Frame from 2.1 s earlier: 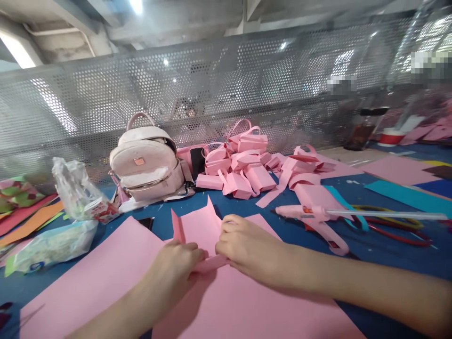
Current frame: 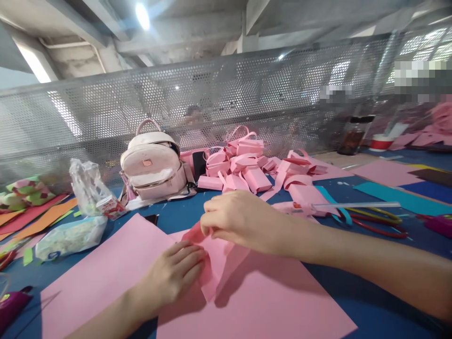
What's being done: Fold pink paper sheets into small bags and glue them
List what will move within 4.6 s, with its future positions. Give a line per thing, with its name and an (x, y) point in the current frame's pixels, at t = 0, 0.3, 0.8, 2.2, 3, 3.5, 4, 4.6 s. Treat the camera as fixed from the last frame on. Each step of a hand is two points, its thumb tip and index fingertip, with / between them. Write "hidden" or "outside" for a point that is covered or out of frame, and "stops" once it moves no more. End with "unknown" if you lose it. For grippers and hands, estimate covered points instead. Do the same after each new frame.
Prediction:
folded pink paper bag piece: (215, 256) (238, 282) (233, 284) (220, 289) (222, 288) (227, 287) stops
left hand: (198, 269)/(207, 266) (199, 264)/(201, 268) (190, 235)/(200, 247) (187, 242)/(190, 236) (182, 248)/(190, 242) (186, 242)/(185, 241) (199, 245)/(195, 240) (190, 245)/(195, 247)
right hand: (211, 230)/(211, 237) (218, 233)/(210, 247) (211, 239)/(212, 238) (221, 245)/(210, 238) (220, 241)/(211, 239) (208, 237)/(203, 237) (228, 237)/(222, 239) (220, 232)/(216, 235)

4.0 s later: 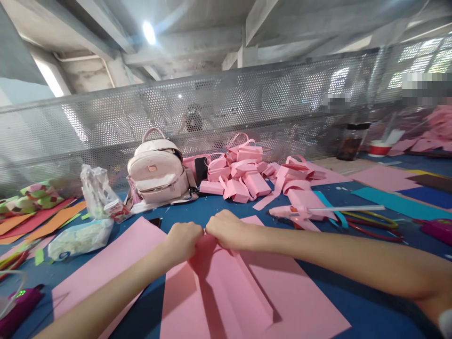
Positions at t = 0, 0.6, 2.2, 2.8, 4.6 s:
folded pink paper bag piece: (227, 287) (226, 288) (223, 293) (241, 294) (204, 213)
left hand: (201, 246)/(197, 242) (191, 246)/(196, 248) (197, 244)/(214, 246) (216, 239)/(218, 237) (220, 258)/(215, 228)

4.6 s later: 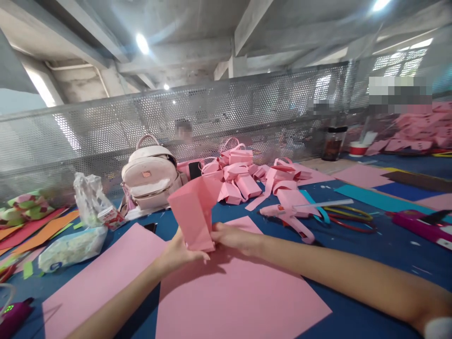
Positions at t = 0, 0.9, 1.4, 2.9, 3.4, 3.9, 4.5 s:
folded pink paper bag piece: (196, 215) (194, 216) (204, 208) (207, 224) (207, 224) (203, 209) (206, 223)
left hand: (212, 256)/(207, 229) (201, 233)/(216, 233) (212, 241)/(207, 218) unknown

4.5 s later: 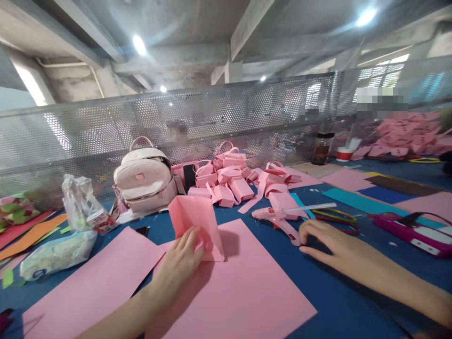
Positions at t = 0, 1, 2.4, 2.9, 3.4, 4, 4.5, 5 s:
folded pink paper bag piece: (198, 226) (198, 222) (202, 223) (215, 261) (217, 261) (224, 270) (221, 263) (223, 259)
pink hot glue gun: (275, 216) (266, 217) (230, 207) (233, 204) (232, 211) (231, 220) (221, 226) (215, 233)
left hand: (195, 255)/(205, 251) (193, 253)/(204, 245) (190, 244)/(196, 248) (176, 233)/(188, 241) (180, 235)/(188, 231) (192, 256)/(193, 238) (194, 241)/(190, 239) (192, 239)/(187, 242)
right hand: (300, 245)/(300, 245) (271, 232)/(264, 217) (233, 225)/(231, 223) (238, 218)/(233, 216) unknown

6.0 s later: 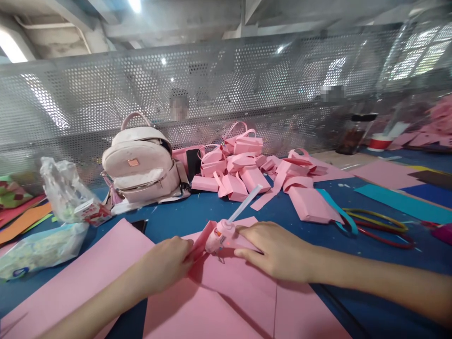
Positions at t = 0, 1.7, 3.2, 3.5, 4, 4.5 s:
folded pink paper bag piece: (237, 281) (234, 273) (234, 278) (234, 271) (236, 269) (227, 266)
pink hot glue gun: (226, 236) (230, 228) (215, 245) (227, 233) (233, 228) (260, 199)
left hand: (192, 253)/(185, 266) (188, 257)/(183, 274) (188, 258)/(183, 276) (185, 256)/(181, 275) (181, 264)/(175, 280) (178, 254)/(172, 271)
right hand: (234, 247)/(233, 246) (239, 238)/(240, 241) (228, 258)/(231, 256) (238, 243)/(239, 245) (242, 237)/(234, 230) (267, 210)/(265, 224)

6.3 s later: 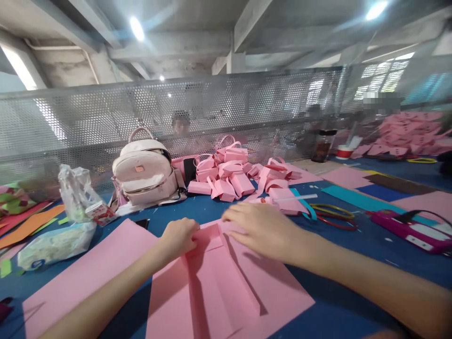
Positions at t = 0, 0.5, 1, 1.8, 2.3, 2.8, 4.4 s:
left hand: (191, 239)/(192, 238) (197, 242)/(195, 233) (194, 242)/(192, 234) (184, 247)/(188, 240) unknown
right hand: (232, 230)/(228, 229) (214, 241)/(207, 233) (216, 240)/(209, 234) (220, 240)/(212, 232) (217, 230)/(211, 230) (207, 245)/(206, 253) (207, 241)/(207, 246)

